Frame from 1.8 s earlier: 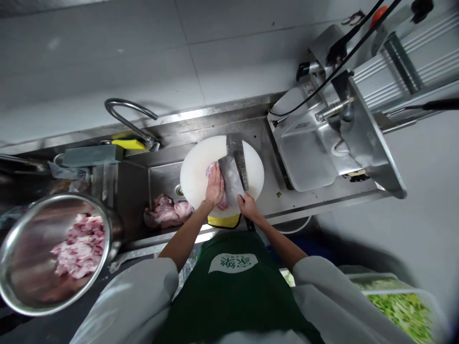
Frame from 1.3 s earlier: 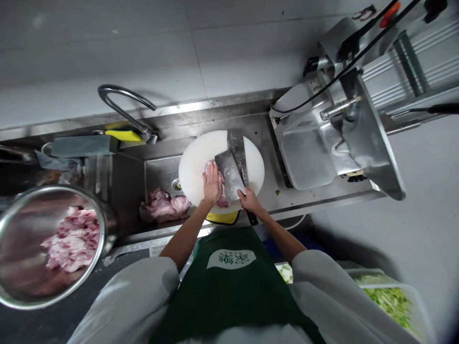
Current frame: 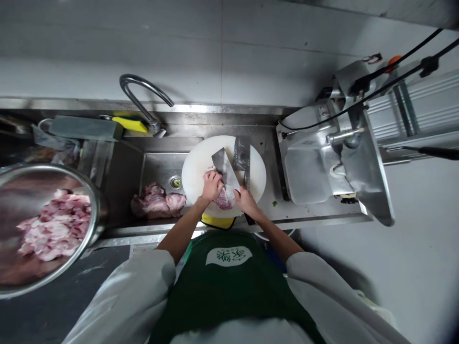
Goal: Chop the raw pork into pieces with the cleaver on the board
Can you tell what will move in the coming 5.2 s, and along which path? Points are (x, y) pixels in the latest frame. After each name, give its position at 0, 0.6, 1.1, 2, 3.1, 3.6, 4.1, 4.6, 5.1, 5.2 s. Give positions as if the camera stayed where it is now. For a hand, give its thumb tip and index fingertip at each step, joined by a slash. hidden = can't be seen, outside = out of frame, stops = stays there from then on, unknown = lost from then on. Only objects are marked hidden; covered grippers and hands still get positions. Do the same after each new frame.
black-handled cleaver: (227, 174) (226, 184) (221, 168) (225, 156) (208, 161) (207, 147) (218, 194) (219, 184) (278, 230) (301, 214)
large slab of raw pork: (222, 194) (219, 189) (220, 187) (217, 183) (215, 177) (224, 180) stops
left hand: (221, 180)/(223, 178) (216, 178)/(214, 173) (216, 181)/(218, 177) (197, 188)/(194, 184) (216, 197)/(216, 199) (204, 205)/(205, 209) (213, 202)/(216, 201) (214, 204)/(216, 206) (207, 197)/(207, 194) (206, 189)/(202, 180)
right hand: (235, 191)/(236, 193) (233, 204)/(235, 206) (228, 189)/(230, 189) (231, 176)/(233, 177) (217, 182)/(218, 179) (214, 159)/(217, 159) (230, 218)/(233, 217) (227, 203)/(231, 201) (287, 254)/(287, 256) (304, 244)/(308, 239)

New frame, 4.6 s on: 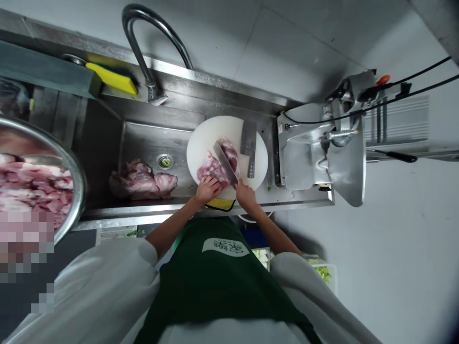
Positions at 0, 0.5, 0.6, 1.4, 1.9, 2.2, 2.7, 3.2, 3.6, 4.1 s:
black-handled cleaver: (227, 166) (276, 210) (295, 198) (301, 173) stops
all-steel cleaver: (249, 142) (249, 142) (249, 142) (249, 142) (249, 142) (250, 140) (237, 159) (252, 163) (246, 167) (252, 165)
large slab of raw pork: (229, 159) (229, 159) (229, 159) (229, 159) (229, 159) (229, 159) (229, 173) (238, 144) (252, 151) (251, 149)
smaller strip of raw pork: (209, 171) (215, 171) (215, 171) (201, 142) (211, 164) (216, 169) (150, 213) (214, 183) (206, 171) (229, 169)
left hand: (220, 186)/(220, 188) (214, 178)/(213, 175) (213, 170)/(209, 160) (209, 153)/(206, 149) (212, 171)/(209, 168) (222, 176)/(220, 173) (152, 206)/(137, 199) (220, 186)/(218, 169) (217, 164)/(211, 158) (234, 181)/(234, 174)
right hand: (235, 185)/(237, 184) (284, 229)/(282, 231) (296, 221)/(298, 217) (296, 189)/(299, 185) (267, 172)/(267, 167) (248, 167)/(253, 155) (245, 188)/(244, 185) (264, 183)/(264, 184) (259, 187)/(258, 189) (259, 187)/(258, 186)

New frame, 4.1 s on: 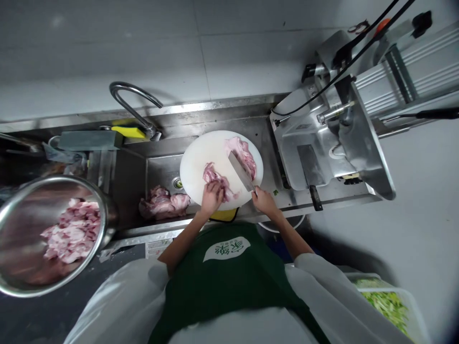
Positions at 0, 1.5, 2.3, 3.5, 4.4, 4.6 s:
all-steel cleaver: (242, 172) (234, 170) (239, 170) (212, 174) (228, 181) (225, 180)
smaller strip of raw pork: (217, 181) (212, 182) hidden (216, 183) (205, 187) (204, 188)
left hand: (223, 192)/(225, 185) (227, 201)/(230, 194) unknown
right hand: (252, 193)/(253, 192) (248, 180)/(250, 178) (253, 181)/(254, 182) (224, 191)/(226, 189) (239, 195)/(241, 196) (235, 196)/(236, 196)

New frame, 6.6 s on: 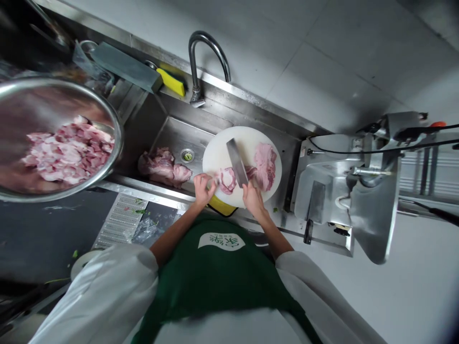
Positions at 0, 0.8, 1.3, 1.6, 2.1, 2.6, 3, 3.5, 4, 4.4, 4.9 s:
all-steel cleaver: (237, 164) (241, 163) (270, 187) (235, 190) (252, 168) (242, 166) (222, 164) (237, 147) (221, 179) (223, 167) (237, 159)
smaller strip of raw pork: (227, 180) (230, 184) (221, 189) (201, 173) (224, 174) (222, 176) (219, 177) (215, 178) (215, 180) (218, 180) (222, 180)
left hand: (216, 182)/(216, 179) (220, 194)/(232, 189) (220, 190)/(222, 189) (211, 174)/(212, 171) (216, 182)/(213, 180) (212, 182)/(211, 181) (212, 182)/(211, 182) (208, 184)/(204, 181) (216, 182)/(219, 181) (214, 184)/(217, 184) (208, 178)/(206, 178)
right hand: (243, 185)/(244, 184) (244, 181)/(244, 182) (268, 208)/(264, 210) (245, 206)/(244, 207) (259, 187)/(258, 185) (249, 180)/(250, 181) (230, 182)/(231, 182) (239, 178)/(241, 177) (231, 198)/(231, 199) (232, 183)/(233, 184) (243, 185)/(244, 184)

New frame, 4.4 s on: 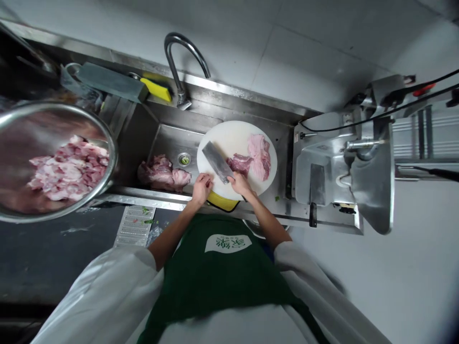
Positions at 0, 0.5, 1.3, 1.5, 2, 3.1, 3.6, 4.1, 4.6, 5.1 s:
all-steel cleaver: (218, 163) (229, 153) (221, 147) (270, 158) (253, 190) (249, 172) (248, 172) (249, 171) (250, 171) (244, 170)
smaller strip of raw pork: (214, 176) (217, 176) (221, 175) (241, 166) (237, 155) (227, 175) (226, 177) (227, 176) (227, 184) (224, 173)
left hand: (211, 181)/(214, 181) (203, 175)/(202, 176) (218, 180)/(219, 180) (241, 165)/(241, 163) (237, 145)/(236, 147) (226, 184)/(228, 181) (219, 190)/(222, 189) (227, 189)/(231, 181) (233, 181)/(235, 175) (211, 164)/(212, 161)
right hand: (229, 178)/(231, 179) (238, 177)/(240, 176) (228, 163)/(228, 165) (268, 176)/(265, 178) (262, 210)/(260, 212) (253, 189)/(253, 190) (255, 189)/(254, 190) (255, 188)/(255, 189) (255, 189)/(255, 189) (252, 188)/(250, 188)

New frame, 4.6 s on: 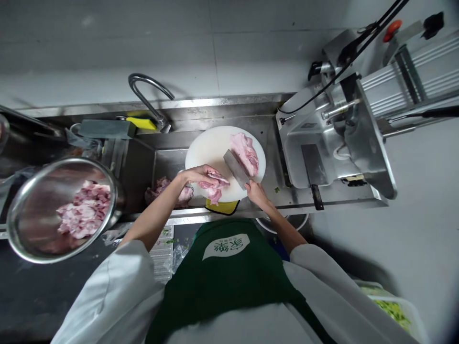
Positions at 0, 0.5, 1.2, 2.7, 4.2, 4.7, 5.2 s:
all-steel cleaver: (237, 170) (230, 171) (223, 180) (201, 171) (230, 191) (236, 176) (206, 173)
smaller strip of raw pork: (213, 188) (212, 178) (215, 181) (212, 183) hidden (205, 178) (206, 184)
left hand: (218, 184)/(221, 178) (198, 173)/(198, 170) (214, 177)/(216, 177) (210, 181)/(213, 181) unknown
right hand: (246, 186)/(248, 186) (241, 186)/(242, 186) (234, 190)/(233, 188) (221, 180)/(224, 181) (247, 202)/(249, 204) (247, 188)/(249, 189) (219, 187)/(221, 189)

